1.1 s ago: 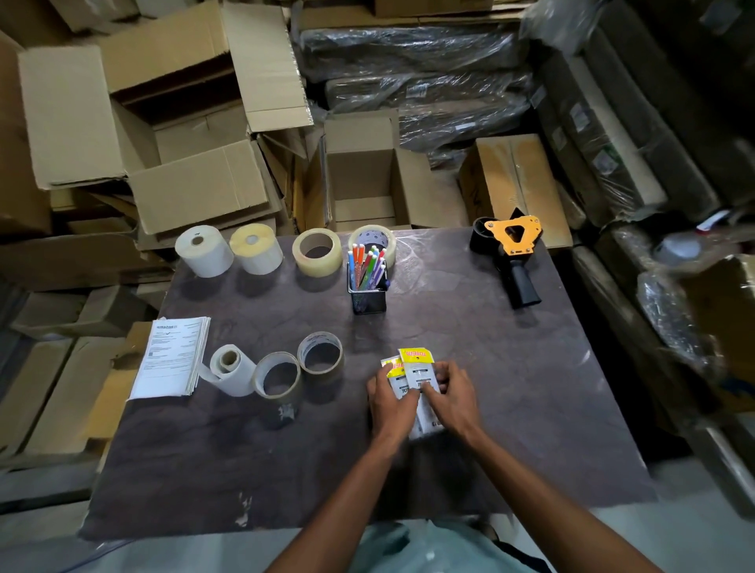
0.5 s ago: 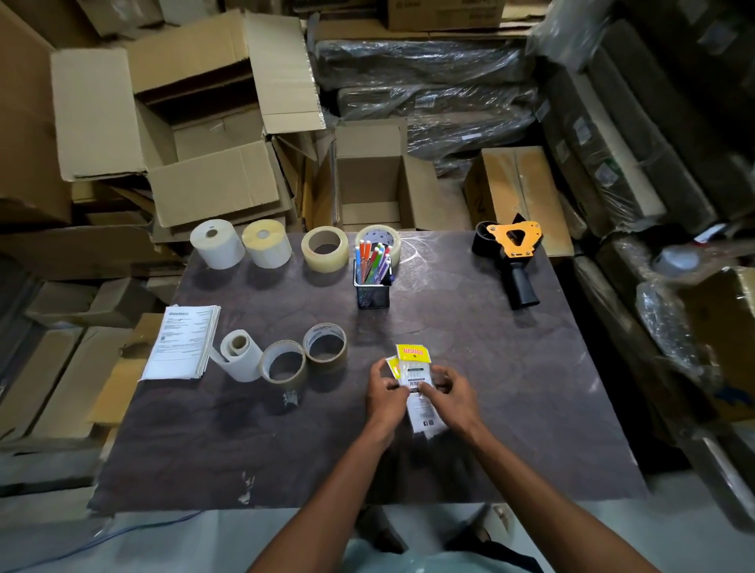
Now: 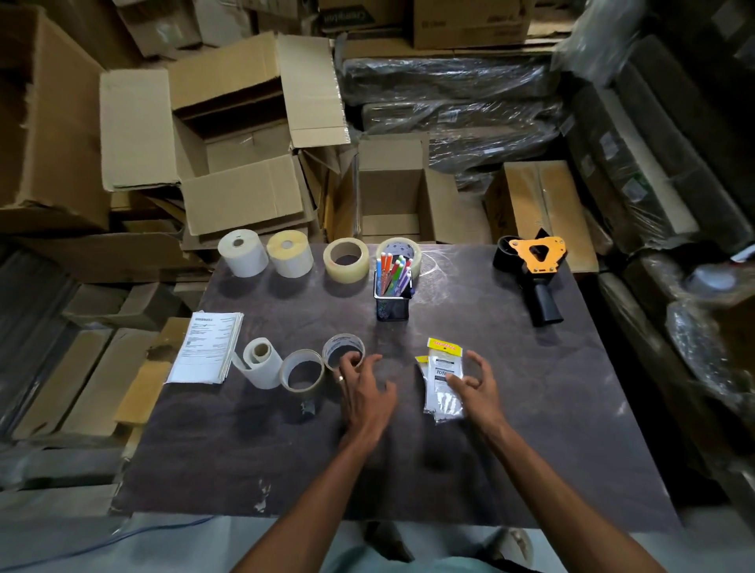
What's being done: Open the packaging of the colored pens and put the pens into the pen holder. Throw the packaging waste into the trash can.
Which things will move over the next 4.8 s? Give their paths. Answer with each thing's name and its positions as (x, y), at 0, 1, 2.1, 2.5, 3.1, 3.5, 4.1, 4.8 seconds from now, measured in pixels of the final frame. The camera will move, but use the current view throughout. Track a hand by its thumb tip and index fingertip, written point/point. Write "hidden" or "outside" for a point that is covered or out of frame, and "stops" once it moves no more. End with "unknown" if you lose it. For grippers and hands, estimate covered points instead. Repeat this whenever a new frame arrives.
white and yellow pen packets: (442, 379) (499, 390) outside (713, 467) (631, 459) (613, 455) hidden hidden
used brown tape roll: (343, 354) (434, 365) (726, 433) (669, 443) (605, 444) (578, 439) (600, 449) (600, 449)
left hand: (388, 387)/(380, 361) (440, 387)/(449, 360) (732, 445)/(736, 414) (676, 450)/(680, 432) (616, 447)/(613, 439) (597, 444)/(586, 442) (628, 437)/(623, 436) (696, 387)/(697, 384)
right hand: (449, 381)/(461, 362) (511, 394)/(515, 383) outside (719, 472)/(724, 464) (640, 460)/(639, 454) (622, 456)/(618, 451) (644, 445)/(641, 444) (721, 391)/(709, 391)

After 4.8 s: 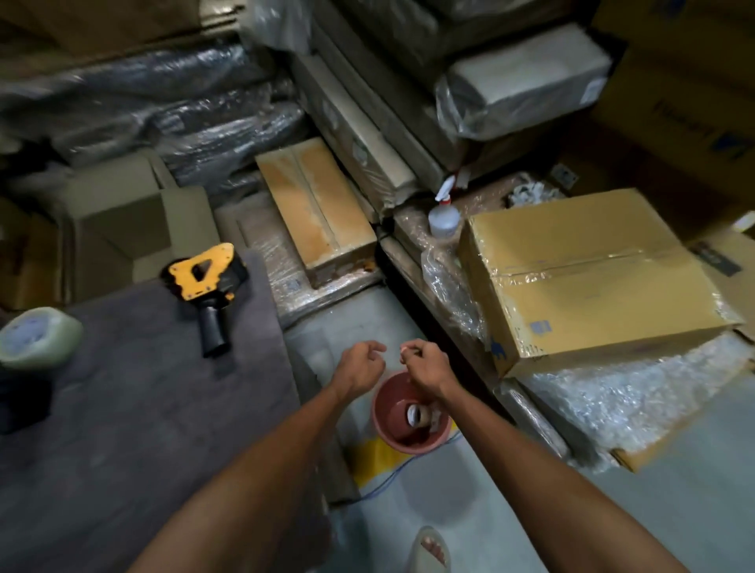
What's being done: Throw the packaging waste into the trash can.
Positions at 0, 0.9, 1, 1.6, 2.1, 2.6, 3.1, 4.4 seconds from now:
used brown tape roll: outside outside outside outside outside outside outside (404, 392)
small white label roll: outside outside outside outside outside outside outside (336, 358)
left hand: (373, 361)/(382, 353) (15, 489)/(30, 475) outside outside outside outside outside (343, 374)/(333, 359)
right hand: (399, 353)/(393, 355) (76, 479)/(49, 491) (11, 516)/outside outside outside outside outside (381, 405)/(419, 387)

